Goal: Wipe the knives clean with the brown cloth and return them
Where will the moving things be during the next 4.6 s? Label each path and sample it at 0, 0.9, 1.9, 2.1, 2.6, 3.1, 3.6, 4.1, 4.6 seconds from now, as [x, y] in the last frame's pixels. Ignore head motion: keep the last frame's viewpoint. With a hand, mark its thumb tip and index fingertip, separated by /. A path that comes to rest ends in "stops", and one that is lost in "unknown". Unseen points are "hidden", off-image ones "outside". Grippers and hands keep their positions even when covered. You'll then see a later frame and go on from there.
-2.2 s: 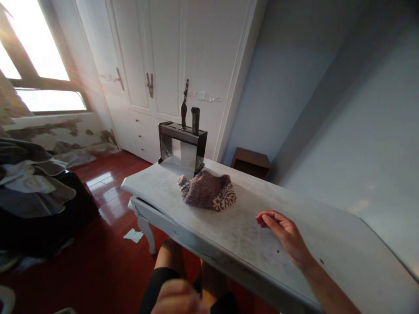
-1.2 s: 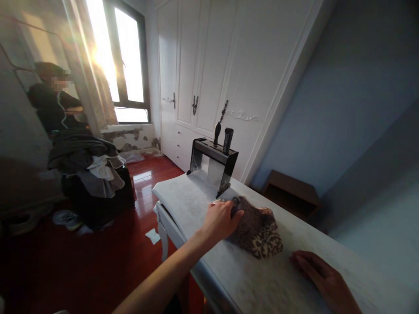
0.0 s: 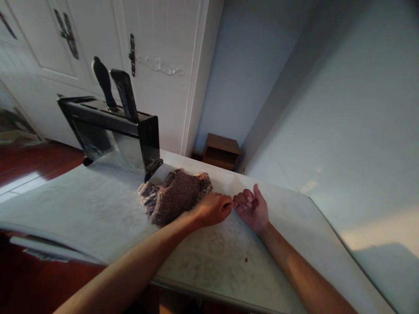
left hand: [232, 206]/[231, 211] [231, 202]/[232, 204] [226, 195]/[229, 198] [224, 194]/[227, 198] [222, 195]/[222, 199] [219, 193]/[220, 197] [231, 206]/[232, 205] [235, 207]/[233, 207] [236, 209]/[235, 208]
right hand: [254, 184]/[252, 203] [246, 187]/[243, 201] [247, 190]/[236, 193] [247, 191]/[233, 194] [242, 195]/[225, 195] [244, 194]/[232, 195] [248, 196]/[239, 199] [247, 195]/[238, 199] [246, 196]/[236, 198]

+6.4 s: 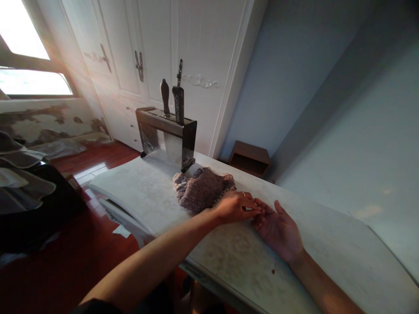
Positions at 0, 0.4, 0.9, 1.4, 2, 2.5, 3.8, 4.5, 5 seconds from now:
black-handled cleaver: [175, 137] [175, 137] [175, 137] [175, 137] [175, 137] [173, 136] [168, 34] [310, 23] [264, 170]
left hand: [261, 213]/[261, 212] [260, 216]/[262, 215] [252, 217]/[255, 217] [223, 181]/[225, 177] [178, 103]/[166, 89] [186, 108]/[178, 103] outside [314, 44]/outside [271, 171]/[263, 152]
right hand: [272, 202]/[257, 201] [269, 204]/[254, 204] [269, 207]/[251, 206] [259, 215]/[248, 206] [253, 221]/[250, 208] [254, 221]/[250, 210] [251, 221]/[245, 209] [253, 222]/[246, 211] [262, 217]/[247, 213]

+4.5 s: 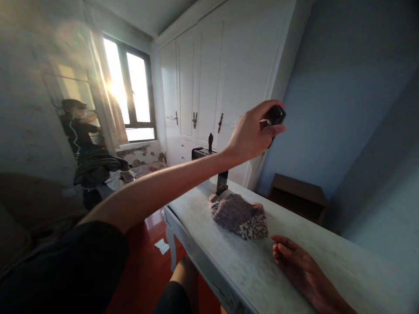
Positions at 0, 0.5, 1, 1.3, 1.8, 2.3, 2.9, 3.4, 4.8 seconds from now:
black-handled cleaver: [274, 122] [276, 192] [240, 195] [228, 194] [229, 193] [255, 204] [280, 213] [296, 213] [308, 214]
brown patterned knit cloth: [238, 215] [238, 215] [238, 215] [238, 215] [230, 204] [248, 207] [269, 214] [289, 217] [277, 200]
left hand: [282, 126]/[287, 111] [275, 191]/[270, 178] [225, 193]/[219, 183] [208, 190]/[202, 184] [208, 192]/[201, 187] [231, 206]/[228, 198] [258, 235]/[258, 221] [280, 235]/[279, 232] [292, 242]/[292, 233]
right hand: [279, 248]/[273, 238] [285, 241]/[272, 237] [278, 240]/[275, 235] [263, 229]/[269, 224] [268, 220]/[262, 216] [283, 219]/[284, 217] [291, 222]/[290, 221] [312, 224]/[312, 225] [296, 235]/[289, 221]

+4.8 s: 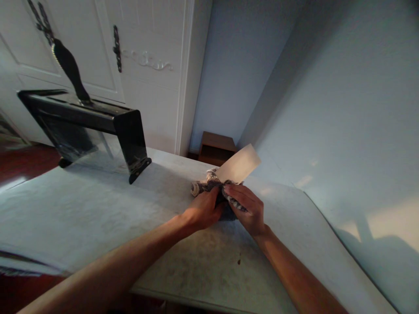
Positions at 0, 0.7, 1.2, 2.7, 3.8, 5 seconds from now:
black-handled cleaver: [234, 170] [229, 171] [230, 171] [234, 177] [231, 184] [235, 189]
brown patterned knit cloth: [227, 205] [233, 204] [239, 196] [235, 203] [248, 201] [246, 205]
left hand: [224, 204]/[223, 193] [222, 206]/[222, 196] [225, 203]/[221, 194] [222, 209]/[223, 207] [219, 208]/[220, 208] [220, 215]/[221, 212]
right hand: [229, 199]/[224, 190] [243, 192]/[238, 184] [255, 181]/[257, 177] [231, 203]/[224, 198] [266, 179]/[268, 177] [247, 183]/[250, 169]

